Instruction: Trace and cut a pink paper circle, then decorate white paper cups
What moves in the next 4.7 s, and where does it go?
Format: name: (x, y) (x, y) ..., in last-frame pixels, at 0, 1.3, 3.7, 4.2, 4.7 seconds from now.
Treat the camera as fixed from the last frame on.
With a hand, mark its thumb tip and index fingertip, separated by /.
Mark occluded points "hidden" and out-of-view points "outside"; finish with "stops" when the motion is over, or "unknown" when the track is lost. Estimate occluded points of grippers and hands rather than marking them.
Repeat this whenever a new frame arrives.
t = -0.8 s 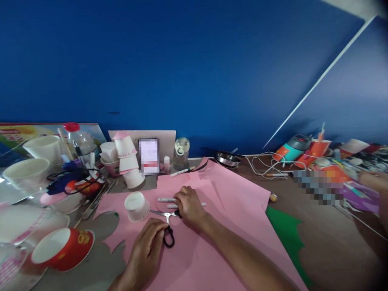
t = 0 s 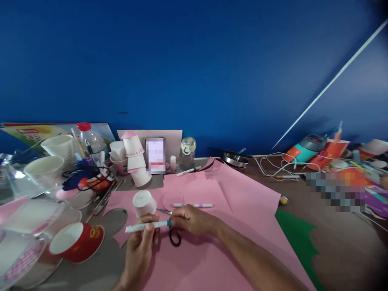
white marker with teal tip: (152, 226) (142, 226) (143, 220) (139, 213) (170, 214)
white marker cap: hidden (172, 227) hidden (177, 198) (181, 200)
left hand: (152, 221)/(158, 221) (160, 223)/(162, 226) (158, 223)/(158, 228) (152, 215)/(148, 230) (174, 233)/(172, 240)
right hand: (168, 223)/(172, 230) (163, 235)/(172, 235) (161, 244)/(166, 250) (175, 200)/(174, 203) (167, 222)/(171, 220)

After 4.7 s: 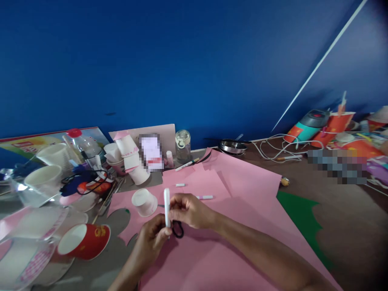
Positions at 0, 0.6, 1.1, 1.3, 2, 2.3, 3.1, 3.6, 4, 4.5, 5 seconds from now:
white marker with teal tip: (167, 209) (190, 179) (187, 202) (180, 211) (177, 223) (178, 223) (180, 221) (180, 219) (179, 228) (181, 217) (183, 215)
left hand: (173, 226)/(172, 232) (150, 204)/(130, 188) (142, 204)/(144, 194) (145, 204)/(147, 193) stops
right hand: (164, 216)/(168, 214) (192, 180)/(190, 176) (183, 199)/(175, 200) (177, 213)/(166, 204) (171, 225)/(161, 217) (171, 222)/(162, 217) (172, 221)/(164, 216) (173, 218)/(167, 214) (171, 228)/(164, 225) (173, 217)/(167, 213) (175, 214)/(170, 212)

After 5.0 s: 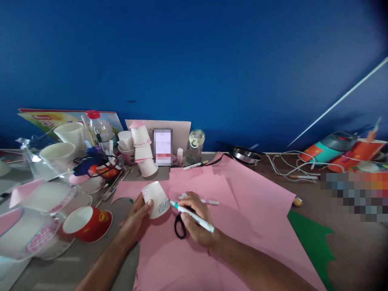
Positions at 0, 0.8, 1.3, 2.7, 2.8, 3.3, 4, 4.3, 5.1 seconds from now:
white marker with teal tip: (192, 216) (190, 216) (193, 215) (191, 216) (192, 217) (193, 212) (193, 217) (189, 226) (191, 220)
right hand: (183, 213)/(178, 210) (182, 215)/(177, 209) (184, 212)/(179, 210) (183, 214)/(179, 214) (184, 214)/(179, 215) (184, 208)/(181, 211) (185, 214)/(179, 213) (180, 224)/(175, 222) (183, 217)/(178, 213)

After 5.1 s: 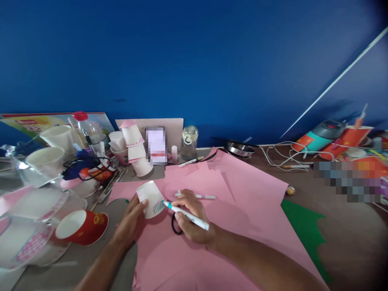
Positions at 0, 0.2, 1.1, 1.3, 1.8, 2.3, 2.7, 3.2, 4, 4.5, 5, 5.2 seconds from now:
white marker with teal tip: (186, 216) (184, 218) (182, 225) (181, 224) (186, 215) (179, 228) (185, 217) (181, 229) (186, 216) (182, 228) (185, 217) (187, 209)
right hand: (177, 213)/(172, 210) (176, 217)/(171, 213) (172, 225)/(166, 219) (172, 223)/(166, 218) (178, 212)/(174, 210) (170, 227)/(163, 221) (176, 215)/(171, 213) (172, 228)/(166, 224) (177, 212)/(172, 211) (173, 226)/(167, 225) (176, 214)/(172, 215) (178, 205)/(176, 209)

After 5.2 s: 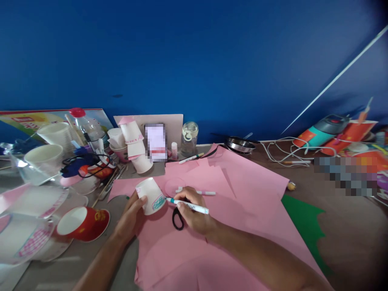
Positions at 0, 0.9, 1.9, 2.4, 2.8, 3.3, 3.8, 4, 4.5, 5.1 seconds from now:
white marker with teal tip: (187, 205) (189, 202) (180, 210) (179, 213) (179, 213) (179, 211) (179, 209) stops
small white paper cup: (151, 196) (156, 196) (150, 197) (150, 199) (149, 199) (151, 199) (152, 199) (154, 200) (159, 199) (155, 196)
left hand: (149, 194)/(151, 180) (151, 195)/(154, 180) (145, 193)/(154, 182) (144, 192)/(154, 183) (143, 187)/(157, 184) (145, 190)/(154, 188) (148, 192)/(155, 188) (147, 196)/(158, 186) (160, 205)/(156, 189) (157, 202)/(143, 183)
right hand: (179, 201)/(176, 205) (182, 202)/(177, 186) (172, 211)/(167, 197) (173, 214)/(165, 201) (173, 216)/(166, 202) (172, 212)/(166, 198) (172, 211)/(165, 197) (172, 210)/(165, 197) (175, 205)/(167, 191) (175, 207)/(168, 194)

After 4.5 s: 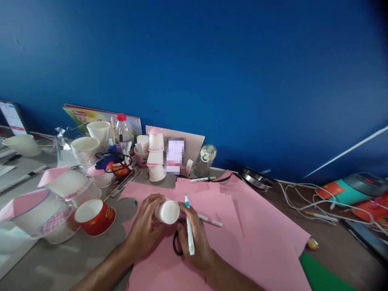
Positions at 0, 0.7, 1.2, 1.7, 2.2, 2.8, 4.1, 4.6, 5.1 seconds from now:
white marker with teal tip: (189, 226) (188, 229) (186, 231) (169, 257) (175, 243) (187, 221) (187, 234) (187, 234) (193, 235)
small white paper cup: (167, 212) (164, 208) (164, 208) (157, 213) (160, 208) (167, 210) stops
left hand: (166, 219)/(166, 201) (163, 214)/(156, 191) (156, 201)/(162, 189) (159, 203)/(164, 200) unknown
right hand: (182, 224)/(179, 207) (181, 226)/(178, 210) (180, 231)/(176, 213) (160, 268)/(152, 253) (168, 249)/(162, 236) (180, 226)/(176, 213) (181, 230)/(180, 214) (180, 231)/(180, 215) (185, 230)/(181, 216)

